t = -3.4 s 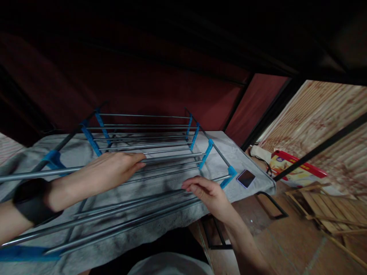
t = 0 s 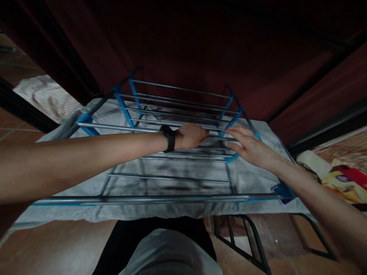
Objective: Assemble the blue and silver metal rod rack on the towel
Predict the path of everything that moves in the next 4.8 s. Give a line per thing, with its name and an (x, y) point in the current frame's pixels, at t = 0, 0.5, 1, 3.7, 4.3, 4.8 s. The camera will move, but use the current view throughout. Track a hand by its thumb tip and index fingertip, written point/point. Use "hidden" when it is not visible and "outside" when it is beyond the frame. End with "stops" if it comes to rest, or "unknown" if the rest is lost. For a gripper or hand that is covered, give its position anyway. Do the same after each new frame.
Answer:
blue and silver metal rack: (172, 157) (172, 157) (172, 157) (172, 149) stops
silver metal rod: (175, 133) (170, 132) (179, 136) (175, 136) (182, 134) (182, 137)
left hand: (205, 140)/(203, 139) (200, 139)/(197, 135) (92, 104)/(94, 104) (95, 117)/(102, 124) (94, 114)/(103, 120) (95, 115)/(103, 120)
right hand: (229, 143)/(222, 133) (213, 141)/(211, 138) (214, 141)/(210, 137) (202, 139)/(204, 142) stops

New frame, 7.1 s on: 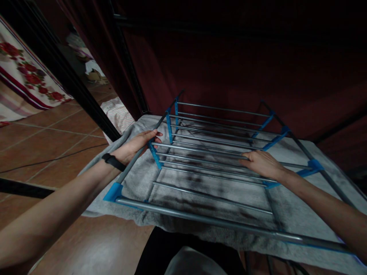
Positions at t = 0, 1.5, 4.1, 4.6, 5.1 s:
blue and silver metal rack: (210, 167) (213, 168) (219, 159) (217, 161) (211, 164)
right hand: (240, 160)/(245, 166) (242, 159)/(244, 163) (316, 159)/(309, 159) (312, 157)/(306, 158) (345, 162)/(337, 157)

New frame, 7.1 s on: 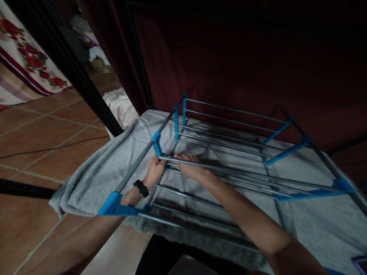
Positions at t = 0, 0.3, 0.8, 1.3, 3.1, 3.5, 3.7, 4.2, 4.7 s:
silver metal rod: (235, 172) (234, 171) (235, 170) (237, 170) (245, 165) (242, 163) (244, 166) stops
left hand: (167, 158)/(166, 161) (169, 158)/(168, 159) (168, 156)/(167, 161) (167, 157)/(166, 161) (174, 153)/(178, 145) (173, 136)/(175, 128) (165, 132)/(166, 133) (164, 134)/(167, 136) (164, 134)/(167, 137)
right hand: (176, 162)/(174, 159) (175, 161)/(174, 160) (174, 160)/(175, 163) (173, 159)/(173, 164) (190, 167)/(180, 165) (198, 154)/(193, 149) (195, 157)/(195, 153) (193, 158)/(196, 158) (192, 157)/(196, 159)

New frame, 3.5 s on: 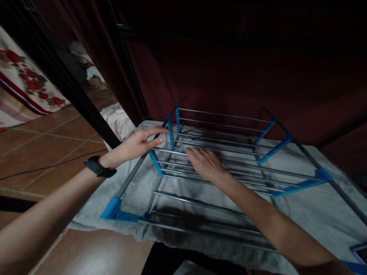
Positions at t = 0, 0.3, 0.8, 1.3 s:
left hand: (165, 143)/(167, 135) (159, 140)/(160, 141) (158, 142)/(161, 144) (158, 142)/(161, 144)
right hand: (190, 158)/(186, 153) (187, 161)/(188, 157) (186, 161)/(189, 161) (185, 160)/(190, 162)

